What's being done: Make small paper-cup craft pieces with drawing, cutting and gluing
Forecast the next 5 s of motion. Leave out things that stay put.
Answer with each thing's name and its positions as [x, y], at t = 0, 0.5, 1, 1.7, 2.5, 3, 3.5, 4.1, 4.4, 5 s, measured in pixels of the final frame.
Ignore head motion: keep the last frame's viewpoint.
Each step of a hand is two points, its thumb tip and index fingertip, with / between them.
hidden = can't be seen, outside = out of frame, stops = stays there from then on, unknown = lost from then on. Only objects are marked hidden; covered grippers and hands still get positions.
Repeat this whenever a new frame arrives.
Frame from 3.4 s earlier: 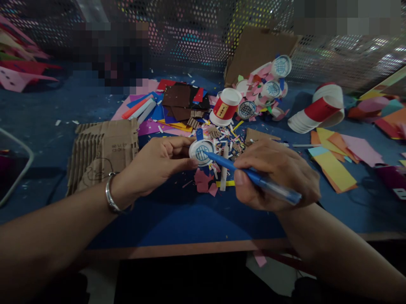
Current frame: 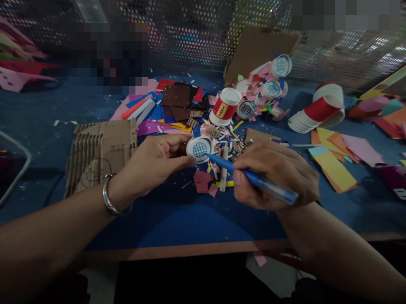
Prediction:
white paper cup base with blue grid and blue strap: [199, 149] [203, 154] [203, 155] [203, 158] [202, 155] [202, 157] [206, 162] [207, 162] [207, 159] [207, 153]
left hand: [205, 165]/[202, 146] [210, 170]/[210, 153] [209, 169]/[209, 153] [209, 172]/[210, 156] [207, 170]/[206, 150] [207, 173]/[207, 155] [212, 178]/[212, 165] [212, 177]/[210, 167] unknown

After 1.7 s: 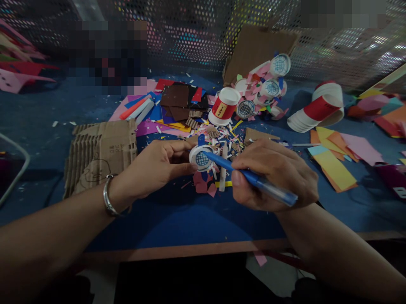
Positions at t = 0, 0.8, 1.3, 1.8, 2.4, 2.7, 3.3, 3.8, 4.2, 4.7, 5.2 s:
white paper cup base with blue grid and blue strap: [202, 158] [201, 155] [201, 157] [205, 162] [205, 163] [206, 159] [206, 153] [203, 150] stops
blue marker pen: [250, 177] [253, 174] [252, 178] [255, 177] [248, 181] [249, 184] [251, 183] [256, 181] [255, 181] [255, 176] [259, 173]
left hand: [208, 173]/[209, 156] [206, 170]/[205, 151] [206, 173]/[206, 155] [211, 178]/[211, 165] [211, 177]/[209, 167] unknown
right hand: [234, 168]/[230, 174] [237, 162]/[233, 174] [234, 168]/[231, 175] [240, 165]/[234, 176] [231, 171]/[226, 179] [231, 173]/[228, 180] [234, 174]/[229, 183] [236, 175]/[234, 179] [235, 173]/[233, 180] [240, 165]/[235, 176] [241, 163]/[240, 172]

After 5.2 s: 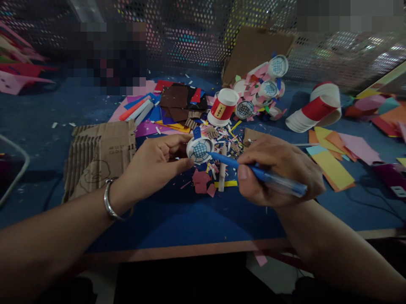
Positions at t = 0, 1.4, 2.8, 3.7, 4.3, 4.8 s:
white paper cup base with blue grid and blue strap: [200, 150] [199, 150] [205, 158] stops
blue marker pen: [258, 172] [263, 174] [258, 176] [255, 181] [257, 180] [252, 188]
left hand: [201, 165]/[199, 144] [203, 166]/[201, 146] [207, 176]/[210, 156] [207, 177]/[201, 169] [208, 179]/[208, 166] [208, 176]/[205, 165]
right hand: [240, 163]/[239, 172] [243, 163]/[238, 170] [239, 166]/[236, 174] [238, 171]/[233, 182] [239, 169]/[238, 181] [236, 176]/[229, 188]

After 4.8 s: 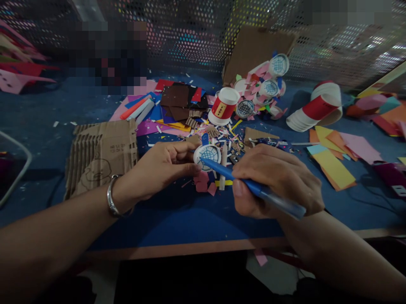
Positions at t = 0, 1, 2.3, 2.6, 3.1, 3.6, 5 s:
white paper cup base with blue grid and blue strap: [207, 157] hidden [205, 151] [204, 150] [204, 150] [202, 150] [201, 152]
blue marker pen: [252, 186] [253, 185] [257, 188] [256, 185] [255, 187] [258, 185] [261, 184]

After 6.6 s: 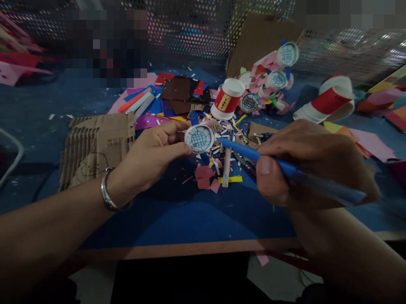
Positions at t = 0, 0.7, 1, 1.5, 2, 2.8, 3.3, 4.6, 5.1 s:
white paper cup base with blue grid and blue strap: [199, 139] [186, 121] [177, 114] [158, 100] [165, 104] [158, 97] [178, 117] [199, 150] [206, 161]
blue marker pen: [287, 169] [244, 142] [236, 140] [239, 144] [236, 139] [233, 140] [242, 155] stops
dark blue hot glue gun: hidden hidden hidden hidden hidden hidden hidden [285, 133] [271, 132]
left hand: [200, 150]/[196, 130] [184, 127]/[184, 117] [181, 118]/[172, 116] [170, 106]/[150, 101] [160, 108]/[151, 102] [151, 101]/[148, 95] [173, 114]/[172, 112] [192, 148]/[198, 141] [200, 157]/[205, 156]
right hand: [253, 159]/[245, 164] [233, 134]/[223, 131] [233, 141]/[224, 133] [233, 144]/[225, 131] [238, 140]/[233, 134] [240, 140]/[237, 135] [238, 135]/[235, 138] [286, 148]/[308, 140] [273, 156]/[294, 148]

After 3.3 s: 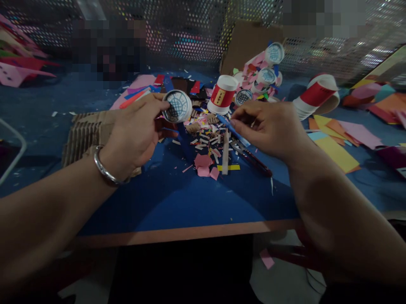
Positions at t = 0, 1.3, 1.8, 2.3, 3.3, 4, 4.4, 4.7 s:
white paper cup base with blue grid and blue strap: [177, 106] [198, 137] [205, 145] [206, 146] [204, 147] [204, 142] [203, 139] [204, 139]
dark blue hot glue gun: hidden [277, 121] [264, 117] [264, 118] [263, 117] [269, 112] [266, 114] [265, 114]
left hand: [172, 104]/[171, 101] [191, 136]/[197, 128] [199, 143]/[203, 140] [200, 143]/[205, 137] [201, 144]/[203, 141] [199, 141]/[201, 138] stops
right hand: [234, 122]/[231, 126] [280, 134]/[299, 125] [267, 139]/[286, 129] [262, 138]/[284, 134] [266, 136]/[288, 141] [272, 130]/[296, 139] [270, 135]/[291, 141] [270, 134]/[291, 142]

